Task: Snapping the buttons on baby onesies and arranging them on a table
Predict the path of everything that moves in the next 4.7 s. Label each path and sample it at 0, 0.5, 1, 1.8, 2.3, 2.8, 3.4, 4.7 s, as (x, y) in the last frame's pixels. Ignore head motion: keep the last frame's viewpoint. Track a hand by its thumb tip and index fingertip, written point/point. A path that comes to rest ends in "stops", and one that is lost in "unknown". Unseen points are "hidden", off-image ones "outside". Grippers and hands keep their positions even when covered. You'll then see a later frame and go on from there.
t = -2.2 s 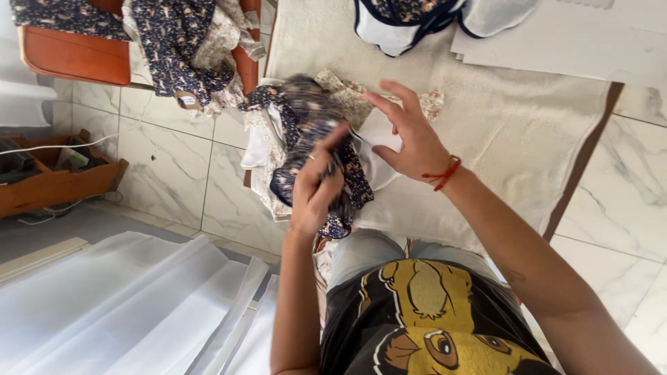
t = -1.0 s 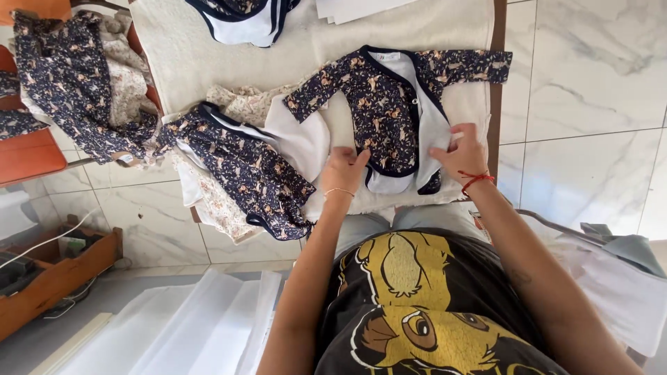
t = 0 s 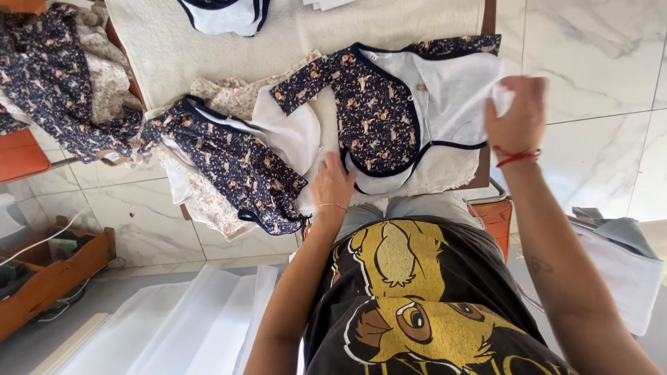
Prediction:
left hand: (353, 171)/(340, 162) (350, 153)/(345, 145) (351, 143)/(347, 148) (380, 127)/(369, 69) (378, 127)/(363, 58) (367, 129)/(366, 94) (366, 175)/(368, 172) (363, 167)/(356, 163)
right hand: (488, 100)/(499, 86) (409, 154)/(412, 153) (415, 151)/(420, 158) (416, 97)/(420, 97) (427, 86)/(422, 87) (427, 91)/(432, 82) (388, 191)/(388, 171) (386, 176)/(389, 170)

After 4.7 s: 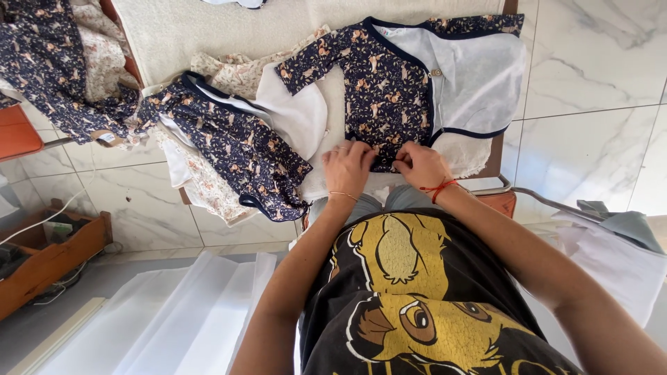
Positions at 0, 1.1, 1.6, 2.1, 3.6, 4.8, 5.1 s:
small orange marker: hidden hidden (415, 167) (393, 155) (403, 155) (405, 164) (457, 130)
left hand: (371, 153)/(365, 149) (382, 161)/(376, 158) (383, 162)/(378, 159) (378, 168)/(379, 164) (384, 160)/(372, 159) (390, 162)/(386, 168) (399, 161)/(389, 161)
right hand: (394, 163)/(398, 157) (396, 160)/(398, 155) (418, 162)/(421, 150) (383, 153)/(386, 152) (395, 158)/(395, 152) (400, 163)/(404, 164) (448, 132)/(448, 128)

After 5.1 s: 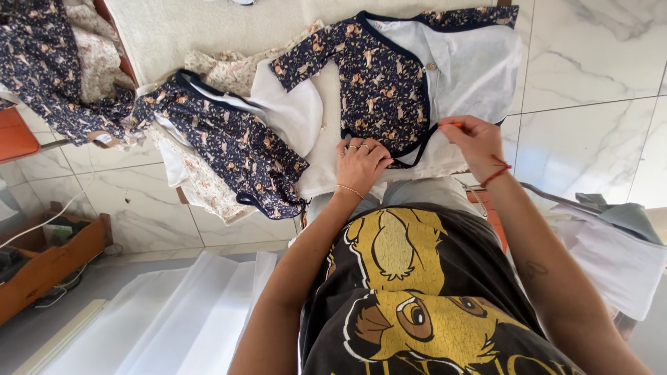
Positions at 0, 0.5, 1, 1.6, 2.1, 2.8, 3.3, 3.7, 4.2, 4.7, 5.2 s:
navy animal-print onesie: (386, 92) (385, 91) (386, 87) (342, 17) outside outside stops
navy animal-print onesie: (229, 142) (229, 142) (229, 142) (229, 142) (229, 142) (210, 162) (229, 169) (336, 123) (390, 109) (380, 87) (375, 82)
small orange marker: (450, 125) hidden hidden (384, 73) hidden hidden hidden (465, 144) (532, 38) hidden hidden
left hand: (393, 157)/(383, 157) (358, 127)/(350, 123) (333, 98)/(330, 98) (341, 13)/outside outside (166, 113)/(156, 104) (272, 155)/(225, 151) (251, 172)/(243, 159) (300, 82)/(294, 70) (306, 129)/(303, 118) (364, 129)/(366, 127)
right hand: (441, 127)/(441, 123) (514, 86)/(513, 97) (440, 95)/(445, 98) outside/(362, 52) unknown

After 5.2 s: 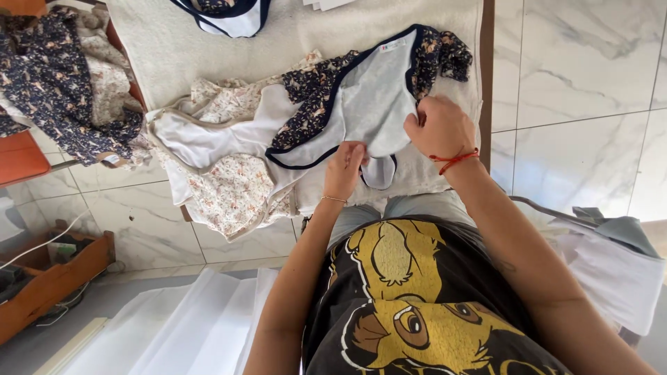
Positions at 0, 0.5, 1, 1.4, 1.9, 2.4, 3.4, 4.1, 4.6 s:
navy animal-print onesie: (373, 104) (382, 105) (395, 112) (392, 113) (394, 111) (408, 113) (412, 106) (418, 98) (408, 106)
left hand: (363, 148)/(365, 146) (447, 160)/(438, 152) (411, 173)/(404, 182) (380, 152)/(371, 161) (398, 158)/(390, 154) (315, 126)/(310, 123) (362, 65)/(355, 54) (371, 94)/(374, 96) (364, 149)/(369, 148)
right hand: (410, 117)/(422, 120) (462, 70)/(473, 80) (432, 116)/(435, 105) (438, 159)/(438, 140) (430, 146)/(427, 133) (541, 90)/(547, 102) (446, 94)/(444, 100) (448, 90)/(454, 91) (434, 159)/(427, 158)

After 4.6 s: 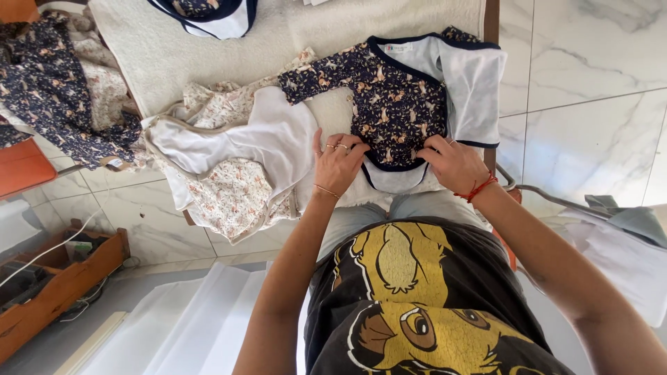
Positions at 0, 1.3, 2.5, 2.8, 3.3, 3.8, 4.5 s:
left hand: (360, 150)/(364, 149) (382, 178)/(382, 172) (384, 185)/(383, 180) (391, 184)/(388, 177) (390, 182)/(382, 175) (392, 180)/(384, 179) (388, 182)/(385, 185)
right hand: (433, 158)/(426, 156) (409, 201)/(410, 171) (411, 187)/(407, 178) (406, 184)/(410, 175) (407, 176)/(409, 172) (399, 176)/(400, 168) (397, 178)/(397, 177)

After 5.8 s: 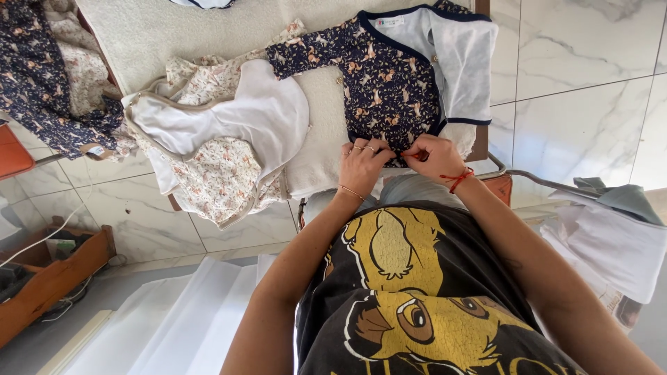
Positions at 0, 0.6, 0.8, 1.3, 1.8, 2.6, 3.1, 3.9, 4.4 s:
navy animal-print onesie: (391, 90) (394, 90) (393, 89) (394, 88) (391, 89) (389, 82) outside (189, 18) (189, 18)
cream floral onesie: (219, 135) (219, 135) (219, 135) (219, 135) (219, 135) (219, 135) (219, 135) (219, 135) (203, 147)
small orange marker: (414, 155) (423, 149) (436, 143) (468, 130) (498, 117) (424, 107) hidden hidden hidden
left hand: (388, 153)/(390, 157) (390, 152)/(391, 154) (403, 158)/(395, 153) (399, 152)/(393, 143) (355, 140)/(351, 129) (367, 106)/(352, 99) (113, 22)/(85, 9) (222, 216)/(212, 214) (207, 187)/(201, 188)
right hand: (407, 154)/(406, 153) (415, 152)/(416, 145) (485, 122)/(480, 117) (513, 109)/(503, 112) (500, 98)/(501, 105) (421, 85)/(422, 91) outside (311, 128)/(303, 128) (223, 208)/(192, 176)

